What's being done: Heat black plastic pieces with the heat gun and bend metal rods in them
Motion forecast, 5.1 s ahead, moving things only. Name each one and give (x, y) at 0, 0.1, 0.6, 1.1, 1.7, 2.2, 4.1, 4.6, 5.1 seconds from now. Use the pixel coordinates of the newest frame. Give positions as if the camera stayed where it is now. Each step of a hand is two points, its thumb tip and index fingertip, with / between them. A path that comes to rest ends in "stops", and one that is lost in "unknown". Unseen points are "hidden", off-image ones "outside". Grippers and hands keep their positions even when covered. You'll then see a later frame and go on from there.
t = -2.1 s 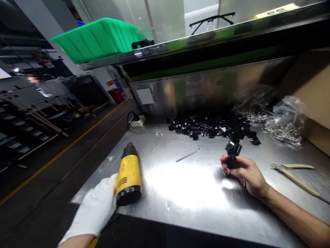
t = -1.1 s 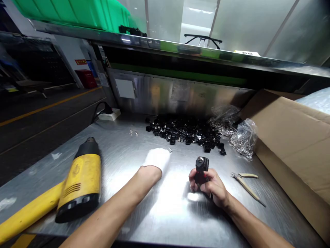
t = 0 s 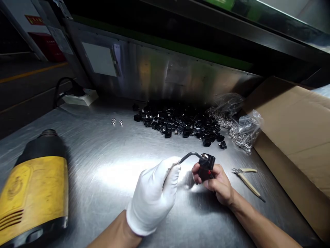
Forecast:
L-shaped metal rod: (184, 158) (184, 157) (188, 165) (188, 163) (182, 162) (183, 163) hidden hidden (184, 166)
red and black pliers: (206, 174) (206, 175) (206, 176) (203, 173) (197, 175) (196, 177) (193, 184) (187, 185) (193, 182)
black plastic piece: (207, 162) (207, 163) (204, 164) (202, 161) (200, 159) (199, 161) (199, 168) (195, 167) (200, 164)
small metal insert: (205, 156) (204, 157) (201, 159) (199, 156) (196, 154) (196, 156) (195, 162) (191, 162) (196, 158)
left hand: (175, 171)/(179, 163) (174, 170)/(179, 163) (179, 175)/(185, 175) (181, 173)/(190, 178) (180, 173)/(186, 190) (180, 174)/(187, 189) unknown
right hand: (207, 187)/(194, 173) (207, 188)/(194, 174) (205, 188)/(193, 175) (199, 182)/(192, 173) (193, 186)/(190, 182) (192, 189)/(188, 184) (188, 202)/(181, 192) (181, 205)/(175, 199) (190, 202)/(183, 194)

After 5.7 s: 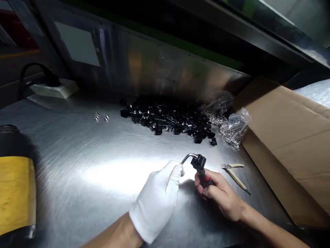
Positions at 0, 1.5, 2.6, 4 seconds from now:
L-shaped metal rod: (184, 160) (181, 170) (189, 177) (182, 165)
red and black pliers: (204, 178) (209, 185) (217, 190) (205, 183)
black plastic piece: (199, 162) (192, 181) (201, 191) (198, 172)
small metal insert: hidden (192, 174) (200, 182) (195, 164)
left hand: (179, 169)/(182, 182) (176, 175)/(164, 187) (184, 180)/(174, 194) (180, 172)/(178, 191)
right hand: (206, 191)/(200, 189) (216, 194)/(207, 192) (227, 198)/(221, 197) (203, 196)/(201, 192)

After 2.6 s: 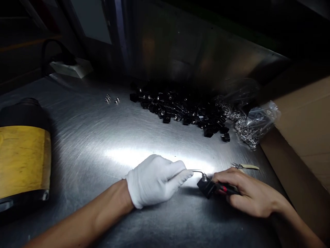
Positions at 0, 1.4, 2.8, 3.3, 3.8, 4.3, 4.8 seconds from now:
L-shaped metal rod: (194, 171) (187, 158) (177, 143) (179, 148) (181, 154) (166, 145) (167, 131)
red and black pliers: (223, 189) (211, 176) (196, 167) (194, 170) (201, 169) (196, 136) (286, 219)
black plastic piece: (205, 186) (205, 166) (193, 153) (183, 159) (190, 161) (180, 118) (278, 191)
small metal insert: (204, 177) (201, 158) (189, 145) (191, 150) (184, 143) (169, 132) (169, 124)
left hand: (188, 172)/(175, 184) (184, 164)/(180, 183) (172, 147)/(166, 170) (180, 153)/(171, 177) (178, 153)/(165, 175) (163, 140)/(160, 163) (170, 134)/(158, 155)
right hand: (234, 200)/(227, 197) (207, 193)/(204, 188) (198, 189)/(189, 181) (196, 184)/(193, 179) (203, 181)/(198, 175) (196, 145)/(190, 144) outside/(284, 231)

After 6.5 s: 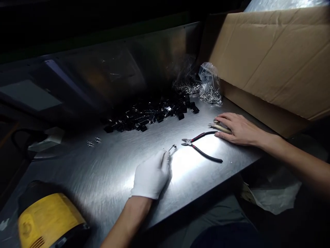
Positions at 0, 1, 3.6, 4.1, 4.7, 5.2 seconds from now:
yellow heat gun: (49, 220) (49, 220) (48, 238) outside (69, 223) (69, 223)
L-shaped metal rod: (170, 149) (154, 156) stops
red and black pliers: (198, 145) (196, 147) (179, 151) (181, 156) (172, 168) (179, 170)
small metal insert: (174, 146) (179, 148) (163, 142) (164, 146) (155, 148) (172, 148)
left hand: (168, 155)/(167, 164) (176, 153)/(176, 149) outside outside (157, 203)/(187, 206) (165, 181)/(206, 201)
right hand: (217, 134)/(214, 120) (207, 153)/(204, 143) (185, 161)/(177, 161) (185, 167)/(176, 168) (183, 182)/(164, 186) (185, 186)/(169, 193)

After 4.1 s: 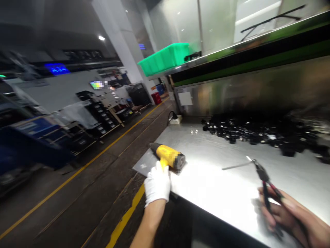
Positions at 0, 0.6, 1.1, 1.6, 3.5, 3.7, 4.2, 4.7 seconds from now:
yellow heat gun: (168, 156) (181, 159) stops
red and black pliers: (267, 183) (266, 181) (276, 189) (229, 207) (237, 215) stops
small metal insert: (254, 161) (260, 154) (278, 165) (233, 187) (231, 194) stops
cream-handled cutters: outside outside outside outside (237, 193) stops
left hand: (163, 167)/(157, 164) (245, 192)/(270, 225) (256, 184)/(310, 243) (228, 204)/(240, 226) (234, 219)/(255, 228) (234, 220)/(255, 226) (236, 217)/(254, 225) (234, 222)/(252, 227)
right hand: (276, 195)/(257, 189) (282, 199)/(258, 186) (286, 203)/(259, 195) outside (244, 200)/(262, 218) (242, 197)/(262, 218) (241, 197)/(260, 216) (241, 197)/(257, 212)

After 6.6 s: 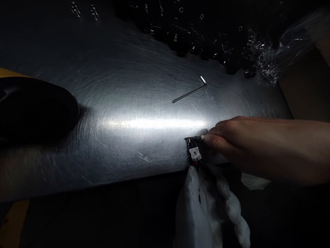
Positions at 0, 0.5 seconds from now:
left hand: (192, 163)/(226, 176) (193, 167)/(225, 194)
right hand: (212, 147)/(233, 159) (207, 142)/(231, 159)

